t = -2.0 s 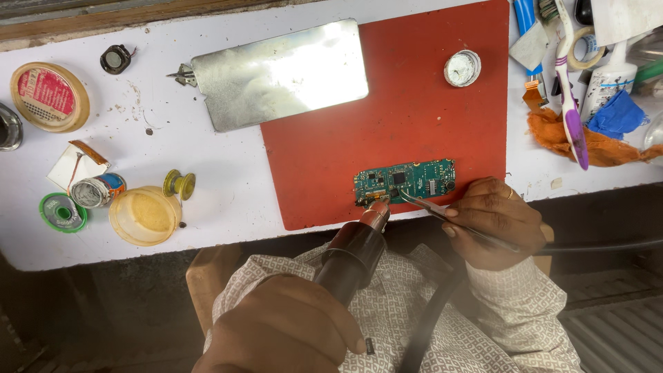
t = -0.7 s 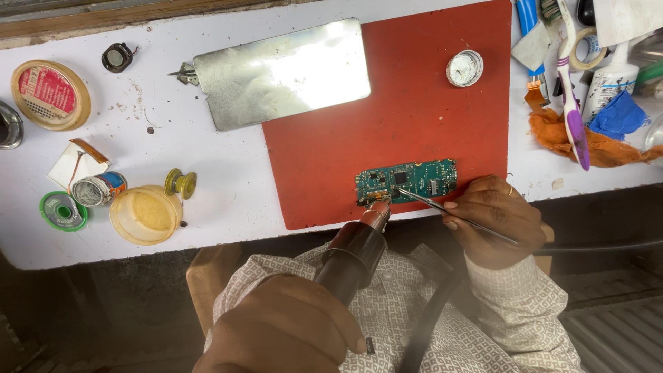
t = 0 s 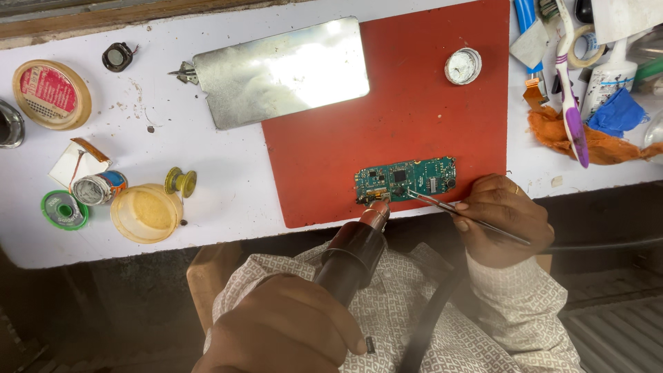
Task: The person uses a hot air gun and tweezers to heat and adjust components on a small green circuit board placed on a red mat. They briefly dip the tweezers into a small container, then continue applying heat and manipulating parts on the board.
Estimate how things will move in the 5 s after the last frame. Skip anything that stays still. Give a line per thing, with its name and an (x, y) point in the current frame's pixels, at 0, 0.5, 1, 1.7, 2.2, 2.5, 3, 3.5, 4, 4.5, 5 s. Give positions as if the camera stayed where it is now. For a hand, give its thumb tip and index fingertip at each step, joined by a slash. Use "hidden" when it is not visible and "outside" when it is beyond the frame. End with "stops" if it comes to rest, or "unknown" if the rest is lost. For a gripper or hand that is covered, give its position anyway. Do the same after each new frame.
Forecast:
black hot air gun: (351, 257) (356, 269) (356, 270) (353, 267) stops
metal tweezers: (466, 217) (458, 212) (455, 210) (456, 209) (452, 209) (457, 209) (452, 210) (450, 207) (447, 209) (445, 212) (453, 209)
left hand: outside/(324, 369) outside outside outside outside outside outside outside outside outside outside
right hand: (451, 208)/(462, 202) (447, 203)/(455, 199) (442, 204)/(452, 199) (441, 205)/(454, 197) (437, 206)/(448, 198) (439, 205)/(452, 197) (436, 205)/(448, 197) (435, 204)/(446, 194) (431, 210)/(443, 200) (428, 213)/(439, 203) (436, 206)/(449, 199)

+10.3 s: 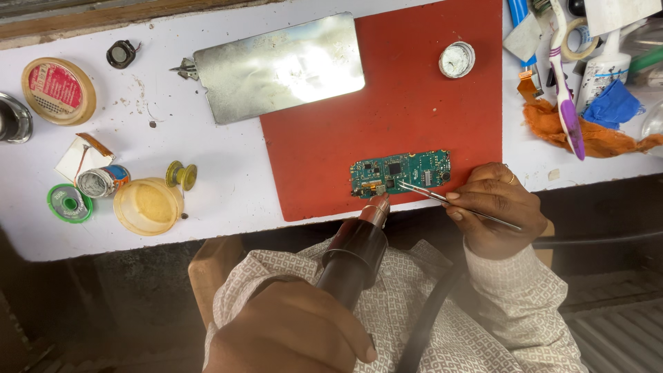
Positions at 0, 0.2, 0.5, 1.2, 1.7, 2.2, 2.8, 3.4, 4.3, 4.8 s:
black hot air gun: (353, 255) (350, 252) (356, 254) (348, 248) (357, 250) (360, 252) (357, 249) (369, 248) (363, 249) (360, 242)
left hand: outside outside outside outside/(311, 368) outside/(339, 363) (329, 348)/(323, 365) outside/(318, 372) outside outside/(314, 371) outside

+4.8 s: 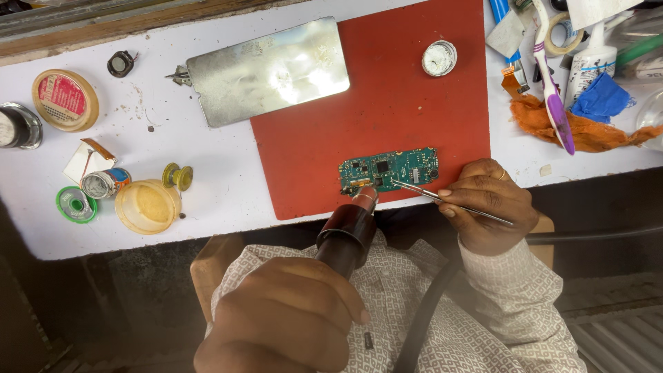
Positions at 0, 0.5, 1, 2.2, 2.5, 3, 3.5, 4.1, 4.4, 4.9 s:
left hand: outside/(298, 370) outside/(306, 369) outside/(299, 368) outside/(304, 365) outside/(297, 367) outside/(312, 360) outside/(302, 368) outside/(298, 369) outside/(307, 368) outside/(304, 367)

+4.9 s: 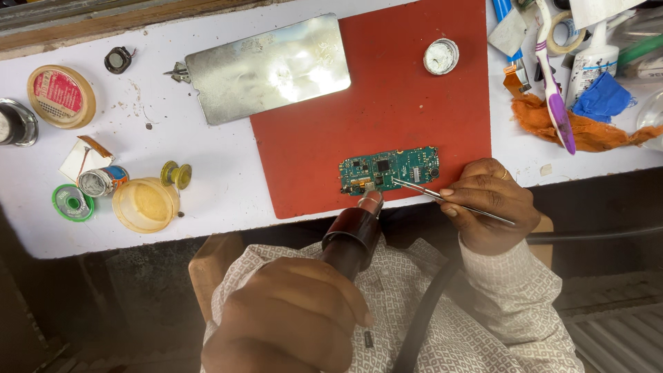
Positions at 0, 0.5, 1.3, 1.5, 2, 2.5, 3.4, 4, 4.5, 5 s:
black hot air gun: (350, 242) (346, 240) (349, 242) (343, 244) (344, 245) (344, 245) (335, 245) (336, 244) (340, 245) (344, 244)
metal tweezers: (454, 201) (453, 202) (455, 202) (447, 205) (436, 205) (436, 205) (439, 207) (444, 207) stops
left hand: outside/(304, 365) outside/(299, 369) outside/(302, 364) outside/(291, 370) outside outside (332, 334)/(311, 352) (333, 361)/(306, 353) (325, 360)/(296, 354) (324, 343)/(310, 352)
right hand: (438, 200)/(449, 191) (437, 200)/(450, 191) (437, 200)/(450, 191) (431, 203)/(442, 196) (422, 209)/(430, 200) (421, 208)/(429, 200) (426, 209)/(433, 199) (430, 210)/(438, 201) (427, 209)/(436, 198) (431, 206)/(441, 197)

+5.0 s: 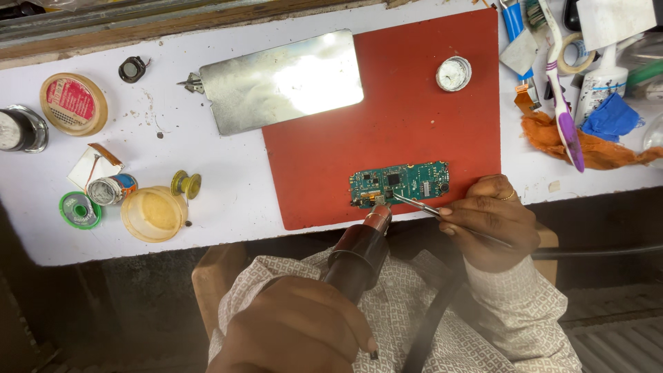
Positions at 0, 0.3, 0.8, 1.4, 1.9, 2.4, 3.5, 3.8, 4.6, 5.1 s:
left hand: (338, 364)/(320, 371) outside outside/(316, 372) (337, 371)/outside outside/(357, 369) outside outside outside outside outside

